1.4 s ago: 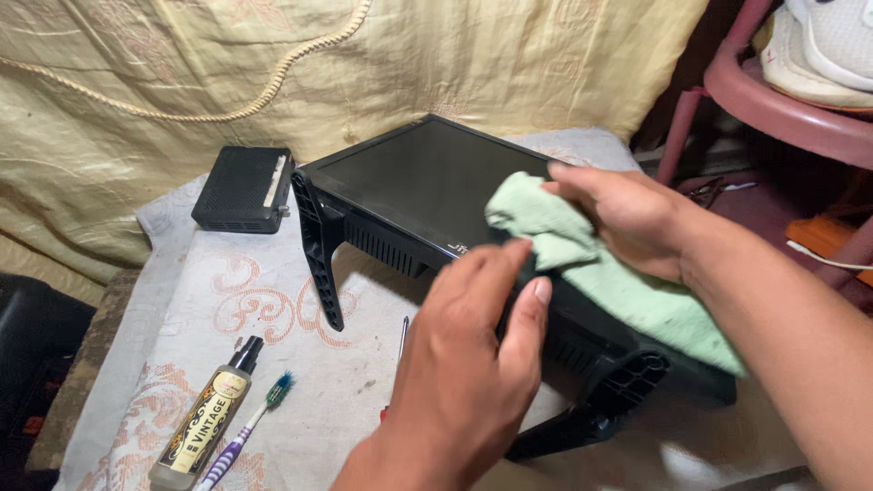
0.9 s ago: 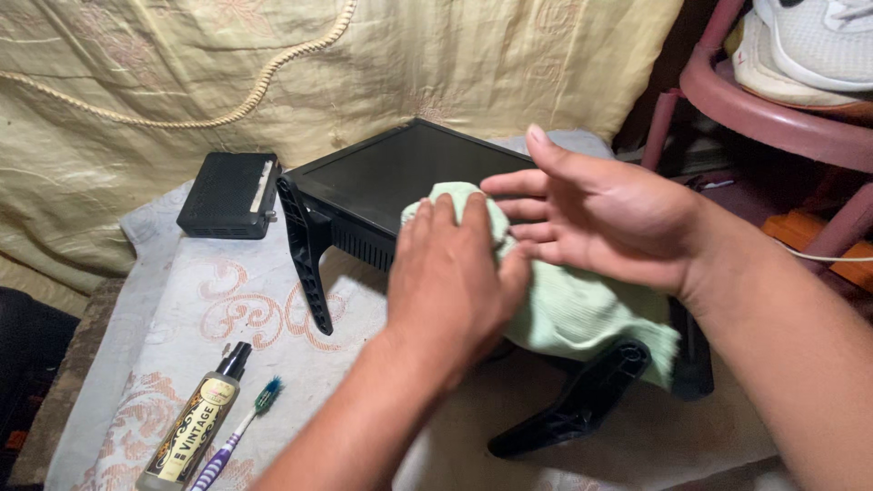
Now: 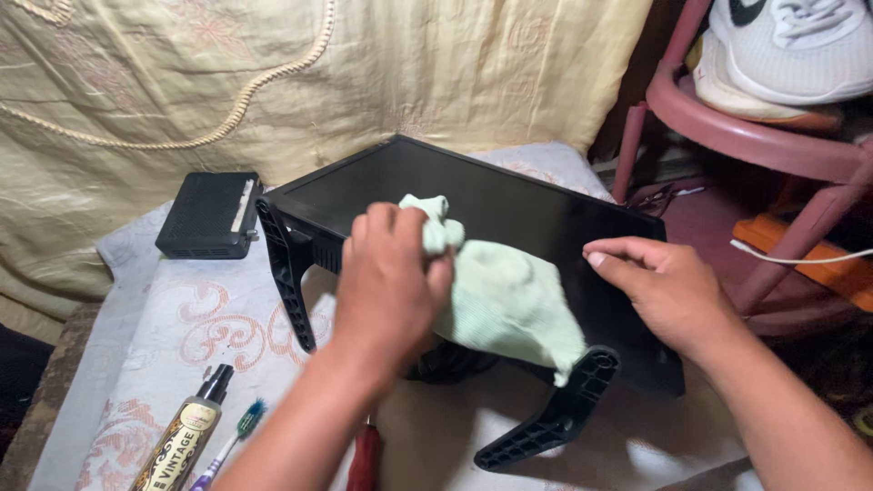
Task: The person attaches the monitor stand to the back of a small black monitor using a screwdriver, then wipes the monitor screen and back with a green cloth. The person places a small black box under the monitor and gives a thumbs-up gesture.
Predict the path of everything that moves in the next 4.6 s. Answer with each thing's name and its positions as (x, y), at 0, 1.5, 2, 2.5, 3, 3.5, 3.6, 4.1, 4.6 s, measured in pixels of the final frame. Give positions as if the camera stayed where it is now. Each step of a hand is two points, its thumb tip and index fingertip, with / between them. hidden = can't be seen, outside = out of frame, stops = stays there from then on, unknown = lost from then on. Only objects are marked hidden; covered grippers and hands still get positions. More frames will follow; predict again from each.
light green cloth: (491, 286) (525, 327) (418, 312) (497, 341) (433, 318) (436, 328) (459, 335) (511, 323) (430, 320)
left hand: (443, 260)/(420, 225) (486, 365)/(517, 297) (381, 277)/(373, 225) (490, 343)/(471, 289) (388, 277)/(377, 240) (404, 279)/(383, 234) (444, 300)/(425, 246) (495, 356)/(508, 285) (408, 284)/(398, 227)

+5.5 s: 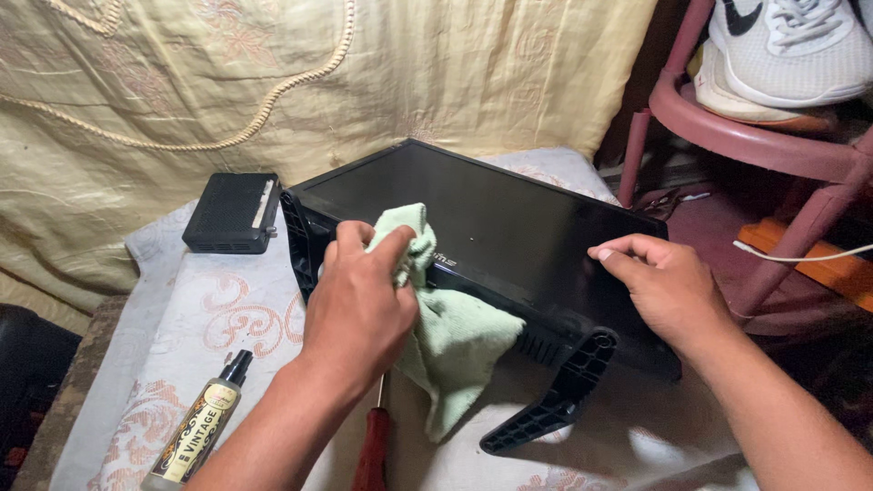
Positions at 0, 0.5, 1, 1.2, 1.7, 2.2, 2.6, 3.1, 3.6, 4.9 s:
light green cloth: (439, 321) (521, 289) (466, 327) (432, 316) (532, 305) (454, 327) (470, 326) (471, 325) (464, 326) (321, 442)
left hand: (403, 284)/(414, 230) (519, 361)/(532, 288) (436, 310)/(452, 244) (397, 278)/(400, 221) (524, 378)/(534, 291) (427, 300)/(426, 234) (455, 313)/(451, 246) (446, 327)/(459, 249) (440, 296)/(444, 247) (288, 173)/(261, 181)
right hand: (606, 255)/(595, 255) (606, 254)/(595, 252) (606, 255)/(595, 254) (606, 254)/(595, 254) (607, 254)/(594, 255) (609, 256)/(596, 257) (607, 253)/(593, 255) (607, 253)/(594, 254) (606, 253)/(594, 254) (651, 272)/(631, 285)

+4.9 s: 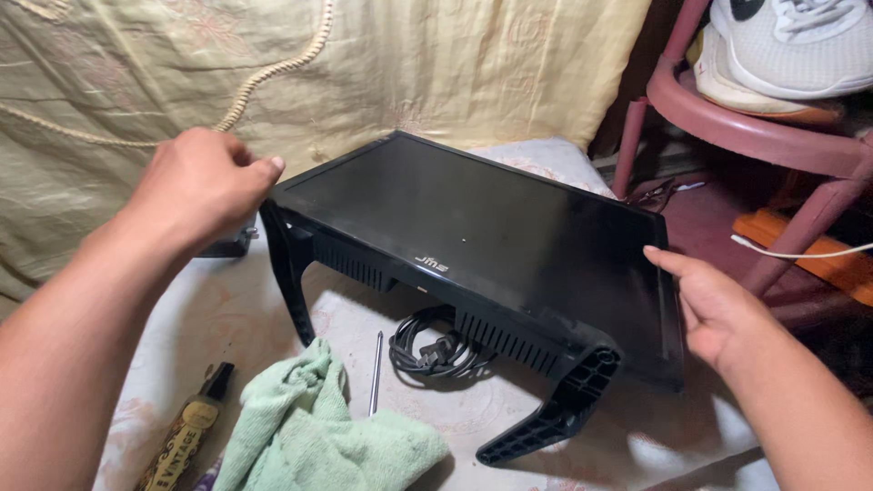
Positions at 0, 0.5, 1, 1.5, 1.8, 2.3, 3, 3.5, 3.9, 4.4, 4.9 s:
small black monitor: (471, 239) (476, 246) (493, 213) (507, 161) (516, 156) (509, 131) (498, 143) (498, 156) (492, 157) (494, 137) (443, 111)
left hand: (275, 166)/(248, 175) (319, 204)/(291, 224) (294, 201)/(268, 220) (295, 199)/(284, 194) (302, 210)/(291, 192) (307, 227)/(301, 196) (330, 234)/(290, 188) (348, 228)/(295, 196) (348, 226)/(296, 188) (348, 218)/(297, 204) (339, 225)/(318, 231)
right hand: (645, 254)/(625, 268) (630, 256)/(612, 272) (655, 201)/(635, 216) (689, 142)/(692, 160) (711, 121)/(724, 173) (759, 136)/(758, 130) (698, 175)/(714, 108) (701, 186)/(704, 146) (703, 181)/(708, 185) (682, 193)/(680, 192) (645, 217)/(682, 231)

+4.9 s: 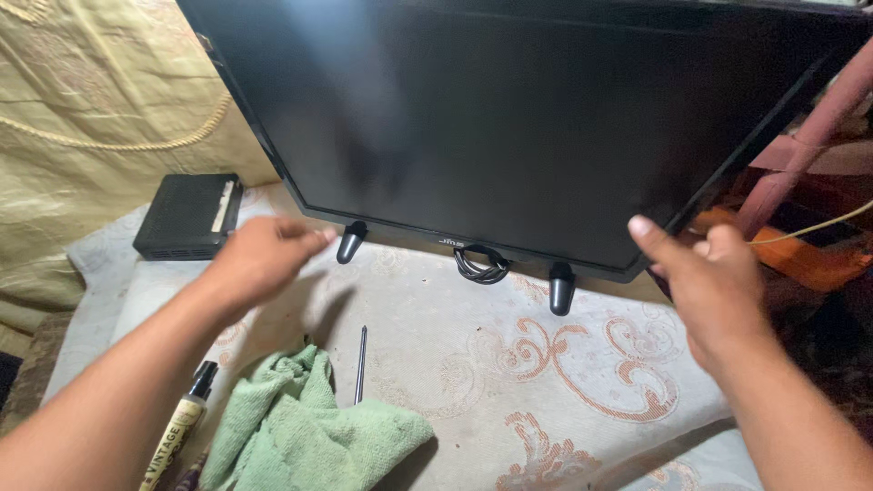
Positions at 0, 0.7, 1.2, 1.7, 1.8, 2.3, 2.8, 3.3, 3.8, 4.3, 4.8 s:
light green cloth: (311, 430) (335, 408) (386, 324) (344, 94) (270, 7) outside outside (526, 25) outside (242, 84) (314, 80)
left hand: (333, 234)/(311, 239) (326, 343)/(318, 329) (393, 212)/(402, 217) (358, 141)/(325, 68) (309, 90)/outside (463, 114)/(482, 6) (329, 71)/outside (502, 119)/(546, 16) (365, 87)/outside (251, 108)/(208, 41) (325, 107)/(284, 45)
right hand: (637, 225)/(673, 237) (546, 288)/(545, 299) (425, 289)/(413, 256) (570, 176)/(539, 154) (602, 183)/(581, 173) (644, 172)/(621, 189) (703, 180)/(686, 195) (700, 181)/(676, 195) (704, 202)/(698, 211) (708, 203)/(688, 220) (700, 207)/(676, 219)

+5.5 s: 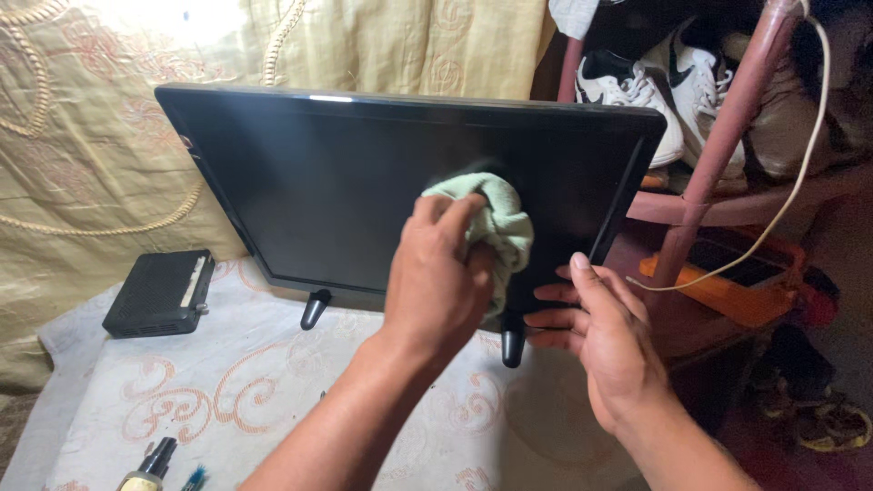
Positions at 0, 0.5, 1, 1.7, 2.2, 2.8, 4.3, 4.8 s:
light green cloth: (491, 229) (543, 191) (524, 255) (398, 305) (300, 273) (461, 334) (409, 319) (484, 337)
left hand: (478, 251)/(478, 200) (530, 216)/(528, 161) (504, 273)/(512, 224) (360, 297)/(345, 269) (265, 247)/(262, 260) (422, 301)/(408, 303) (374, 289)/(354, 294) (450, 304)/(432, 302)
right hand: (583, 260)/(559, 274) (593, 237)/(564, 238) (616, 246)/(599, 252) (641, 234)/(621, 277) (649, 237)/(627, 286) (635, 235)/(615, 278) (635, 244)/(614, 293) (633, 245)/(618, 290)

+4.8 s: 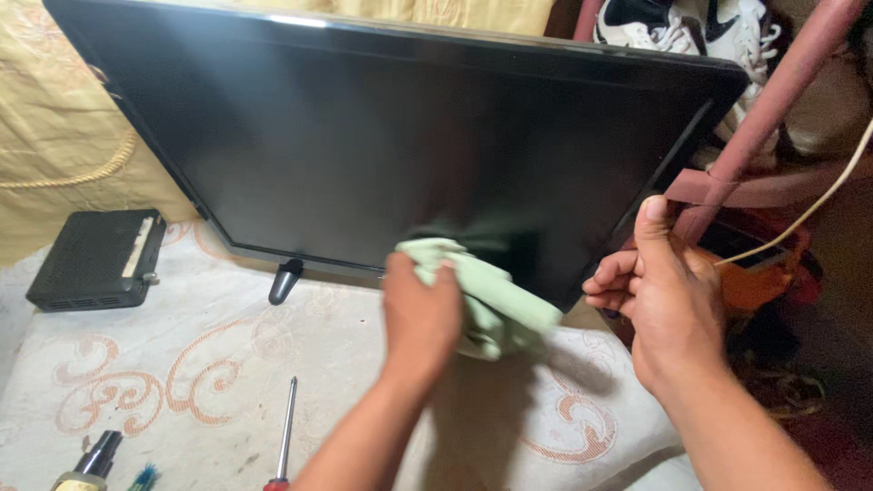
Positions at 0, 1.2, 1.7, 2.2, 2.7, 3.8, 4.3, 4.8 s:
light green cloth: (477, 297) (395, 258) (523, 225) (562, 187) (538, 246) (456, 309) (430, 327) (305, 399)
left hand: (442, 261)/(421, 258) (353, 231)/(331, 233) (492, 180)/(454, 155) (532, 185)/(529, 117) (517, 237)/(519, 184) (427, 252)/(424, 244) (416, 269)/(409, 272) (291, 330)/(296, 334)
right hand: (655, 203)/(628, 252) (635, 224)/(597, 262) (637, 224)/(608, 252) (643, 229)/(592, 252) (638, 236)/(599, 240) (542, 268)/(517, 273) (440, 292)/(422, 288) (396, 319)/(391, 335)

